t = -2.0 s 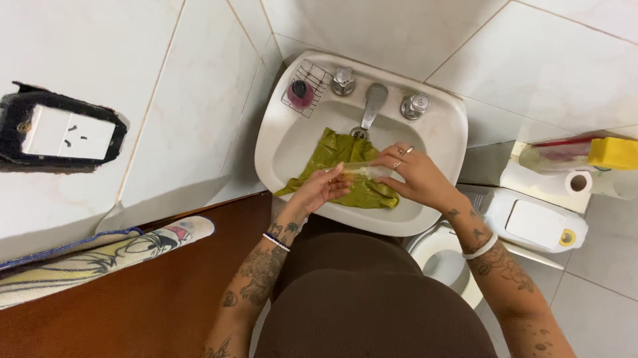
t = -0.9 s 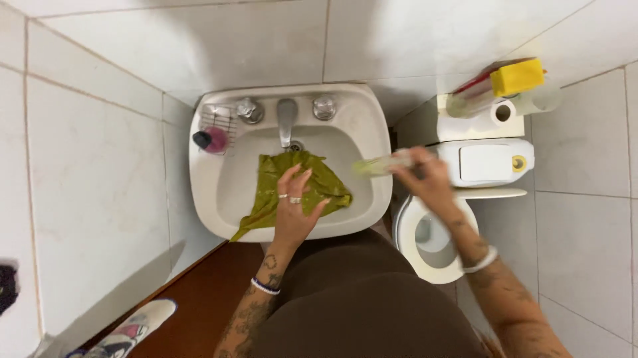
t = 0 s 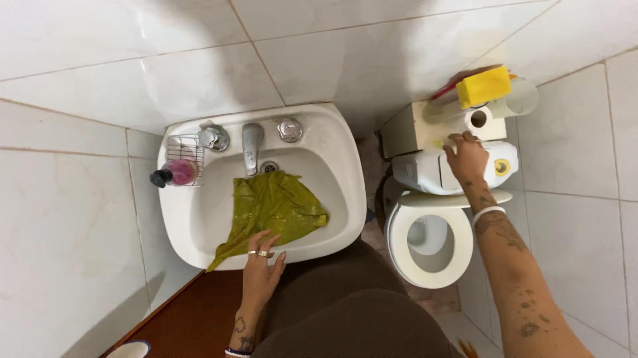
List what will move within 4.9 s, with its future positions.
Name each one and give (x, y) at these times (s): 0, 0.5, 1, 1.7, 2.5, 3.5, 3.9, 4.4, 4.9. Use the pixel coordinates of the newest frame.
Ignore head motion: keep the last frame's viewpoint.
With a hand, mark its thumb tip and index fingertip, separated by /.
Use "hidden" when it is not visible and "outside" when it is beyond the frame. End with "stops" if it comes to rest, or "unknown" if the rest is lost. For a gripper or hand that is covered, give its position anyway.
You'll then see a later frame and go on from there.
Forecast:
olive green cloth: (273, 209) (273, 209) (273, 209) (273, 209) (278, 199) (259, 170) (270, 181) (284, 198) (285, 199)
small clear bottle of yellow soap: (454, 143) (489, 143) (508, 141) (442, 130) (436, 131) stops
left hand: (283, 254)/(280, 237) (280, 254)/(279, 235) (275, 254)/(274, 237) (248, 260)/(244, 242) (265, 240)/(263, 235) (257, 176)/(256, 175) (271, 187)/(271, 188) (264, 208)/(258, 206) (261, 220)/(264, 207)
right hand: (444, 146)/(450, 136) (487, 148)/(491, 138) (508, 142)/(521, 143) (440, 130)/(454, 131) (312, 193)/(318, 183) (265, 183)/(268, 173) (286, 196)/(281, 182) (316, 186)/(313, 177) (316, 181)/(325, 178)

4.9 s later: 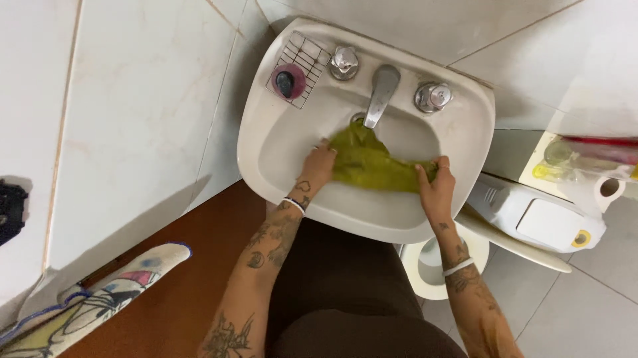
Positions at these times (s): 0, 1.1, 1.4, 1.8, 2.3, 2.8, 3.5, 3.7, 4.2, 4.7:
olive green cloth: (371, 165) (361, 140) (363, 141) (367, 142) (365, 154) (356, 143) (341, 141) (355, 153) (365, 171) (367, 163)
left hand: (326, 169)/(333, 157) (354, 179)/(348, 139) (356, 179)/(346, 138) (358, 179)/(351, 132) (355, 158)/(351, 127) (364, 173)/(353, 138) (363, 197)/(340, 146) (363, 192)/(339, 140) (365, 192)/(359, 189) (368, 157)/(366, 162)
right hand: (419, 166)/(429, 167) (361, 166)/(361, 166) (365, 162)/(366, 159) (355, 166)/(361, 172) (380, 152)/(393, 136) (373, 162)/(374, 171) (345, 152)/(346, 149) (365, 184)/(371, 186) (403, 189)/(411, 204) (376, 169)/(384, 165)

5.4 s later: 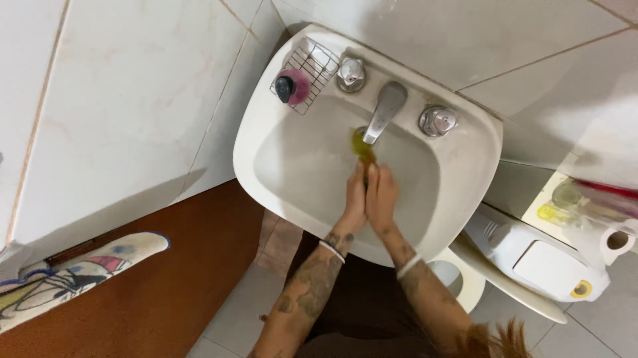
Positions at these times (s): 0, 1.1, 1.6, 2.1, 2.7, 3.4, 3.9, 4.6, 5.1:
olive green cloth: (366, 154) (371, 175) (371, 179) (366, 164) (363, 163) (368, 182) (361, 192) (378, 189) (372, 169)
left hand: (354, 147)/(366, 158) (356, 155)/(366, 158) (317, 150)/(330, 156) (345, 153)/(346, 156) (353, 149)/(363, 152) (315, 155)/(331, 146) (326, 177)/(325, 160) (374, 199)/(364, 188) (317, 172)/(313, 173)
right hand: (374, 164)/(372, 174) (403, 151)/(396, 158) (425, 173)/(420, 178) (363, 158)/(360, 161) (359, 164)/(362, 176) (412, 172)/(408, 168) (390, 198)/(394, 185) (384, 189)/(386, 175) (420, 146)/(414, 145)

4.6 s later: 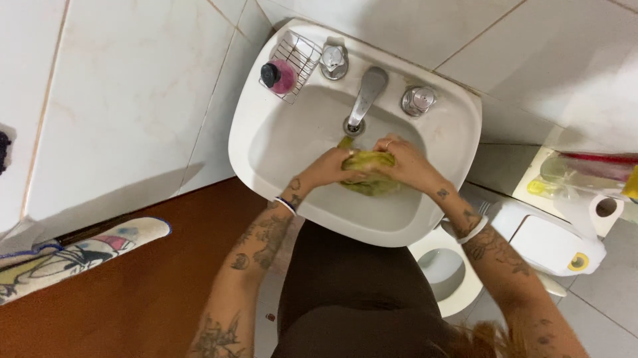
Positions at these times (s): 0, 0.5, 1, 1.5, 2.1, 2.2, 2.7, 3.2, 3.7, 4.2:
olive green cloth: (368, 168) (360, 148) (349, 146) (355, 144) (356, 143) (355, 139) (348, 152) (345, 151) (353, 155) (357, 154)
left hand: (364, 177)/(355, 168) (309, 157)/(306, 158) (296, 118)/(303, 116) (335, 136)/(338, 143) (340, 135)/(345, 139) (339, 132)/(342, 136) (323, 134)/(345, 133) (357, 161)/(322, 144) (349, 168)/(345, 177) (346, 131)/(349, 143)
right hand: (373, 168)/(374, 155) (399, 119)/(397, 122) (386, 146)/(389, 154) (362, 128)/(367, 135) (363, 134)/(364, 138) (357, 140)/(359, 142) (361, 132)/(361, 133) (358, 139)/(351, 137) (369, 133)/(365, 137) (379, 119)/(384, 131)

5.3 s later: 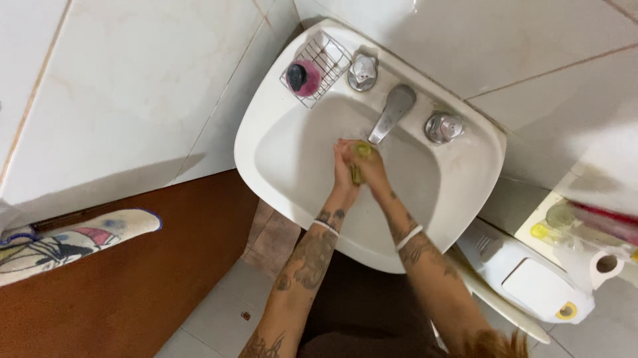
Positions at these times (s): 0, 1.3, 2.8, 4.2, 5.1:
olive green cloth: (358, 159) (366, 135) (358, 128) (370, 148) (355, 158)
left hand: (363, 142)/(363, 137) (366, 116)/(362, 115) (364, 120)/(361, 118) (375, 137)/(360, 128) (357, 165)/(359, 120)
right hand: (344, 145)/(347, 138) (375, 129)/(374, 124) (365, 123)/(362, 126) (396, 140)/(390, 141) (374, 138)/(374, 131)

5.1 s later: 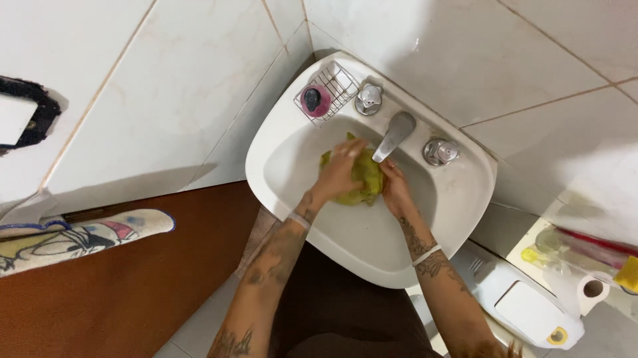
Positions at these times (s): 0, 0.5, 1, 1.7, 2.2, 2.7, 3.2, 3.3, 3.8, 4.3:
olive green cloth: (361, 175) (383, 181) (398, 186) (409, 180) (366, 164) (357, 154) (368, 156) (368, 159) (367, 174) (365, 170)
left hand: (363, 181)/(366, 140) (380, 173)/(368, 154) (372, 164)/(365, 151) (374, 140)/(375, 151) (341, 126)/(342, 135) (346, 127)/(343, 129) (364, 142)/(366, 153) (369, 149)/(369, 160) (367, 152)/(368, 166) (361, 138)/(349, 150)
right hand: (379, 157)/(379, 151) (420, 173)/(417, 178) (439, 191)/(439, 193) (448, 186)/(448, 191) (406, 165)/(407, 163) (374, 155)/(369, 160) (361, 159)/(353, 169) (369, 154)/(359, 167) (384, 155)/(377, 159) (377, 152)/(376, 150)

